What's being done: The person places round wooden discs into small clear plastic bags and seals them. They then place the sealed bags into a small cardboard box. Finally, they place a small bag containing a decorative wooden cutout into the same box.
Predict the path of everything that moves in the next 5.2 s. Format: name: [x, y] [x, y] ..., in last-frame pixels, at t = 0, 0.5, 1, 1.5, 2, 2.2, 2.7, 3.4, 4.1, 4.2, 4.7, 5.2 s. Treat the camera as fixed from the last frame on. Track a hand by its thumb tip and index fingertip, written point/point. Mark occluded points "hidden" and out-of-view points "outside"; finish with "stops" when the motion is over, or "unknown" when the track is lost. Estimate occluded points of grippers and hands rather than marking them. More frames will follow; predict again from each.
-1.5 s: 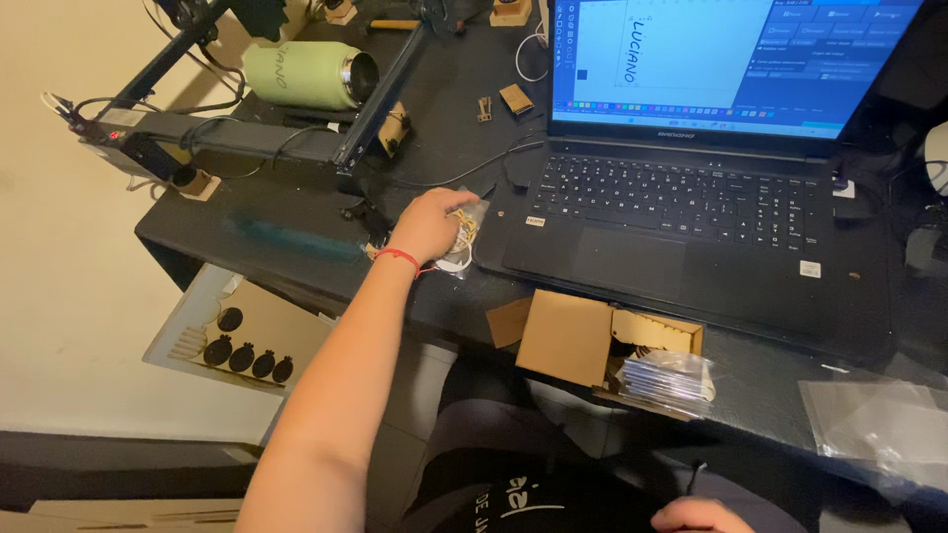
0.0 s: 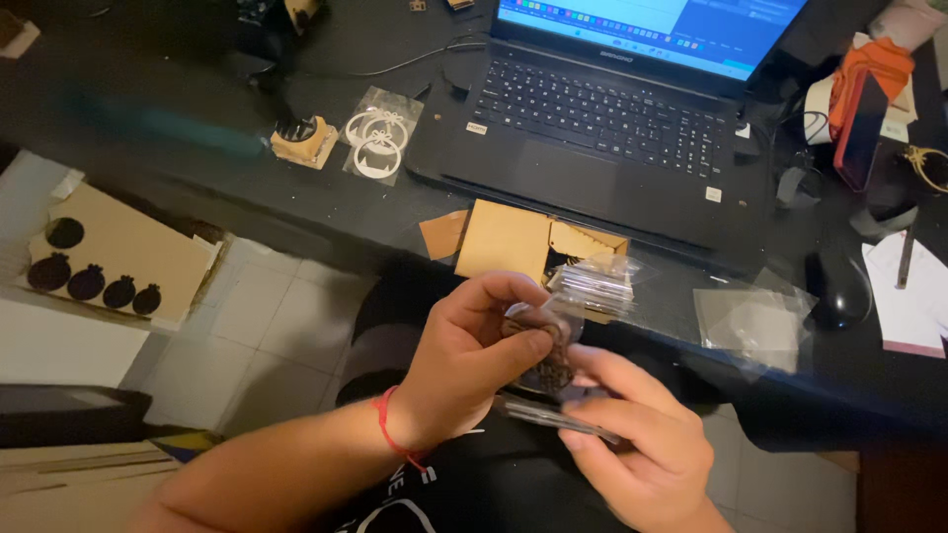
small clear bag with decorative wooden cutout: [539, 349] [569, 359] [576, 360] [573, 409] [579, 403] [581, 381] [586, 396] [568, 477] [561, 479] [563, 479] [573, 470] [571, 507]
bunch of clear bags with wooden discs: [555, 419] [560, 401] [574, 419] [589, 437] [579, 436] [571, 424] [584, 425] [625, 393] [570, 451] [571, 448] [575, 441] [584, 513]
left hand: [547, 337]/[541, 304] [549, 348]/[537, 266] [544, 506]/[617, 404] [559, 442]/[611, 389] [546, 391]/[603, 379] [543, 372]/[578, 342] [559, 395]/[580, 384] [551, 453]/[541, 467] [547, 468]/[498, 453] [547, 464]/[489, 447] [553, 457]/[553, 447] [570, 471]/[570, 472]
right hand: [566, 430]/[568, 411] [575, 417]/[576, 400] [583, 428]/[581, 422] [586, 447]/[588, 428] [591, 449]/[589, 428] [592, 437]/[589, 418] [590, 436]/[590, 416] [659, 403]/[659, 392] [586, 476]/[577, 470] [584, 477]/[575, 471] [622, 458]/[580, 458] [591, 468]/[571, 469]

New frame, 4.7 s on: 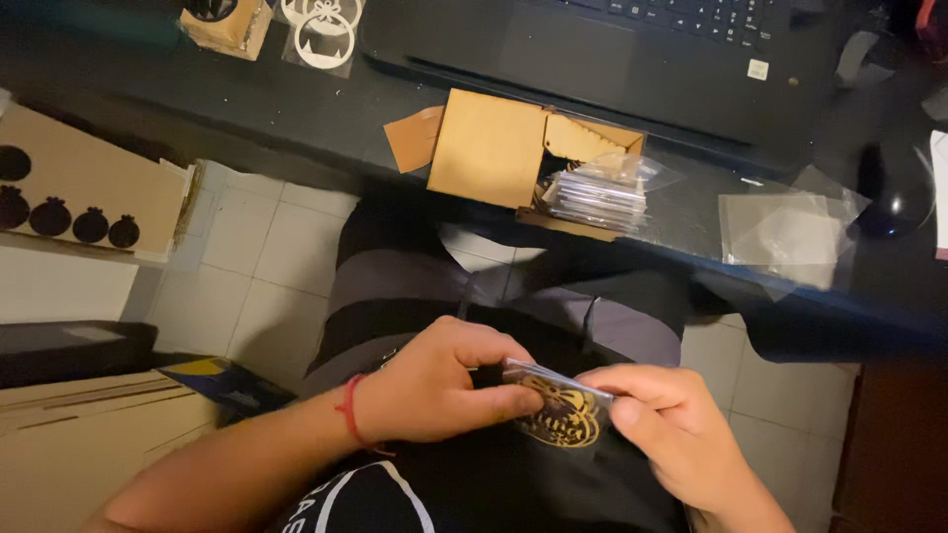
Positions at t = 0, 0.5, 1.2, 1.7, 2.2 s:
small clear bag with decorative wooden cutout: [560, 413] [552, 461] [822, 138] [658, 151] [589, 170]
bunch of clear bags with wooden discs: [563, 382] [568, 467] [828, 132] [663, 146] [592, 165]
left hand: [537, 401]/[537, 388] [552, 424]/[555, 418] [584, 196]/[610, 96] [577, 163]/[599, 137] [526, 162]/[588, 153]
right hand: [615, 403]/[569, 397] [577, 419]/[554, 420] [854, 156]/[881, 153] [695, 157]/[691, 146] [615, 181]/[628, 181]

